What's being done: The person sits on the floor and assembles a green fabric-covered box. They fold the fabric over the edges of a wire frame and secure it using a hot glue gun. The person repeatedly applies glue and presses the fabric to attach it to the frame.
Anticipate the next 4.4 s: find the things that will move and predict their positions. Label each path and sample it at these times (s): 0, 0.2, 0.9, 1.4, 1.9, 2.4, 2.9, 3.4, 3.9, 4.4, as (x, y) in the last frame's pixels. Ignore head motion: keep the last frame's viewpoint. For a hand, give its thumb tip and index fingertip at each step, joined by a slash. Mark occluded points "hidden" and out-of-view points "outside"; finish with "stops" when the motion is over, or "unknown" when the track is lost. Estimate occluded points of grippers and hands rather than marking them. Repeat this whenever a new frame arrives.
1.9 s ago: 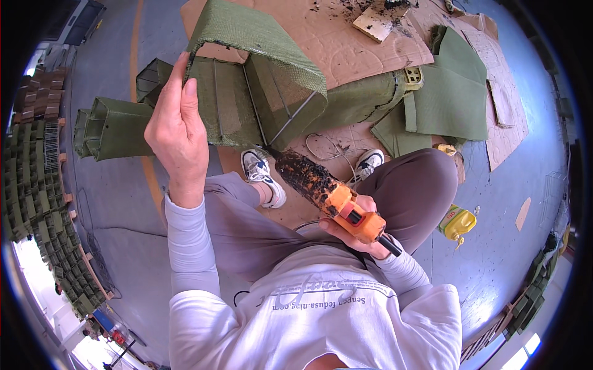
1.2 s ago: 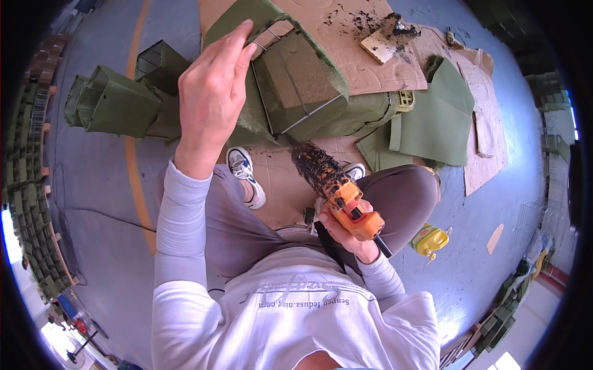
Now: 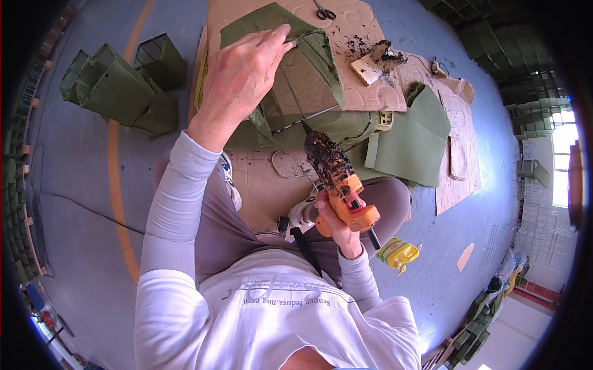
green fabric-covered wire box: (287, 74) (285, 75) (286, 75) (291, 82) (294, 85) (298, 84) (300, 78) stops
orange hot glue gun: (340, 183) (335, 185) (346, 182) (346, 182) (347, 187) (352, 187) (350, 182) (349, 177) (359, 177) (363, 177)
left hand: (287, 46)/(289, 28) (288, 46)/(290, 27) (289, 47)/(291, 27) (307, 70)/(310, 47) (314, 74)/(318, 52) (317, 68)/(320, 50) (317, 51)/(320, 37) (321, 41)/(324, 31) (323, 40)/(319, 34) (329, 40)/(314, 42)
right hand: (316, 202)/(321, 198) (310, 206)/(315, 197) (320, 200)/(326, 195) (325, 204)/(331, 195) (323, 209)/(330, 197) (330, 206)/(336, 198) (326, 202)/(331, 196) (322, 199)/(327, 191) (335, 194)/(337, 187) (339, 195)/(342, 188)

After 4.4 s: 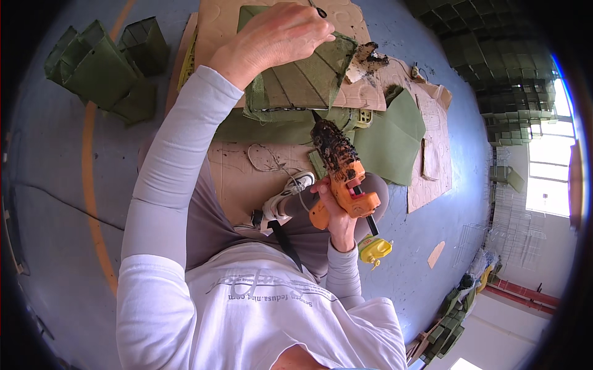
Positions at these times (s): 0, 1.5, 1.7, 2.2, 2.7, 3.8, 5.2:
green fabric-covered wire box: (296, 67) (302, 71) (308, 72) (311, 74) stops
orange hot glue gun: (345, 170) (353, 171) (354, 172) (357, 175) (357, 173) (364, 169) (361, 174)
left hand: (327, 36)/(312, 36) (342, 44)/(335, 45) (353, 57)/(357, 58) (372, 65)/(369, 65) (369, 69)/(365, 69) (369, 67)/(372, 65) (374, 58)/(377, 60)
right hand: (320, 187)/(324, 180) (328, 187)/(335, 180) (328, 188)/(337, 181) (332, 189)/(339, 184) (333, 189)/(340, 184) (339, 180)/(351, 177) (338, 190)/(344, 184)

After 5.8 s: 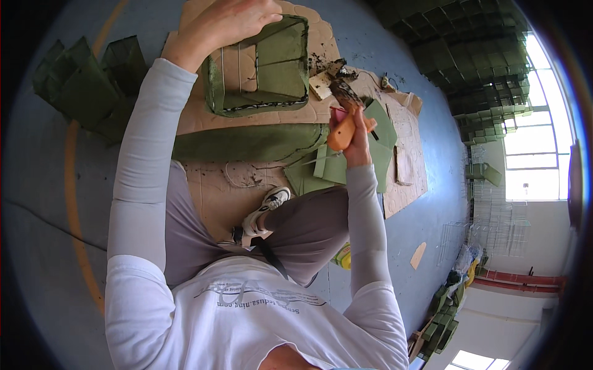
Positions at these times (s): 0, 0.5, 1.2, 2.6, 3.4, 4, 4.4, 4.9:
green fabric-covered wire box: (258, 65) (249, 64) (246, 43) (272, 64) (275, 63) (271, 67) (272, 69) (271, 64)
orange hot glue gun: (347, 115) (327, 99) (346, 106) stops
left hand: (271, 21)/(261, 21) (272, 21)/(259, 21) outside (258, 96)/(273, 79) (261, 81)/(275, 67) (272, 65)/(278, 59) (276, 52)/(283, 43) (236, 87)/(251, 75)
right hand: (360, 107)/(346, 105) (338, 95)/(323, 94) (305, 70)/(290, 59) (289, 99)/(287, 78) (290, 77)/(295, 62) (290, 77)/(292, 70) (299, 68)/(299, 56) (281, 85)/(283, 66)

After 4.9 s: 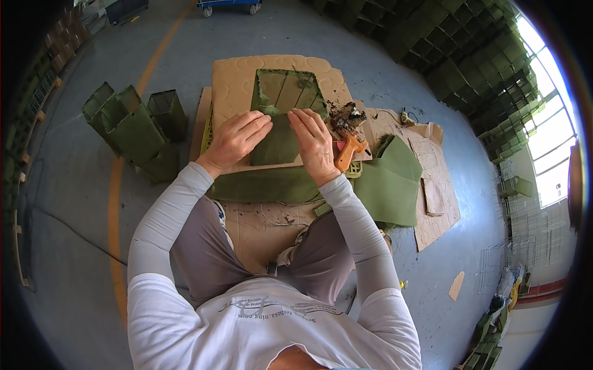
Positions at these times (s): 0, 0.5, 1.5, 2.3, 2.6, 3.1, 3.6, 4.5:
left hand: (259, 133)/(268, 123) (270, 120)/(273, 116) (279, 110)/(291, 97) (277, 116)/(277, 102) (279, 107)/(283, 101) (278, 106)/(287, 99) (284, 110)/(293, 98) (287, 115)/(289, 108)

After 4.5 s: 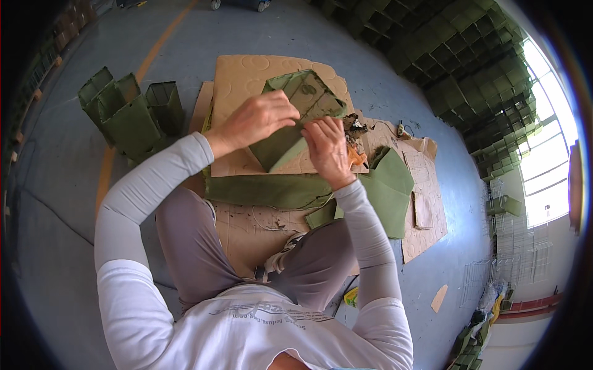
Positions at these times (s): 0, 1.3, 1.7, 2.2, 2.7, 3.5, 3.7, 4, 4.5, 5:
left hand: (293, 125)/(296, 117) (298, 128)/(311, 118) (302, 127)/(315, 118) (294, 113)/(306, 98) (293, 121)/(302, 114) (298, 121)/(310, 109) (298, 123)/(310, 113) (301, 121)/(314, 108) (300, 124)/(312, 115) (295, 119)/(306, 106)
right hand: (303, 132)/(307, 130) (309, 134)/(316, 135) (311, 135)/(318, 135) (308, 131)/(311, 132) (303, 131)/(304, 128) (308, 127)/(310, 124) (311, 134)/(314, 130) (307, 129)/(312, 129) (307, 135)/(309, 131) (310, 134)/(313, 126)

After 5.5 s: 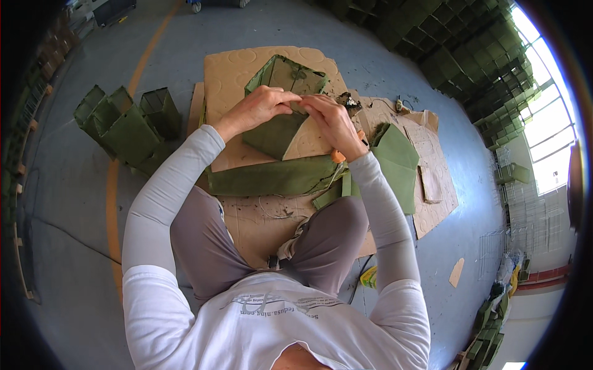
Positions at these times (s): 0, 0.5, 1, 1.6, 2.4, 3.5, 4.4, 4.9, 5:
green fabric-covered wire box: (282, 105) (284, 104) (276, 101) (274, 99) (277, 119) (283, 119) (284, 111) (279, 111) (279, 112)
left hand: (291, 111)/(299, 100) (298, 121)/(309, 97) (284, 100)/(298, 85) (286, 114)/(295, 85) (268, 160)/(280, 142) (271, 159)/(282, 144) (266, 127)/(282, 106) (274, 128)/(279, 118) (272, 137)/(281, 127)
right hand: (303, 112)/(305, 108) (301, 117)/(302, 110) (295, 105)/(296, 97) (294, 106)/(291, 97) (291, 159)/(288, 145) (283, 166)/(280, 149) (333, 109)/(325, 103) (316, 139)/(315, 129) (311, 146)/(308, 134)

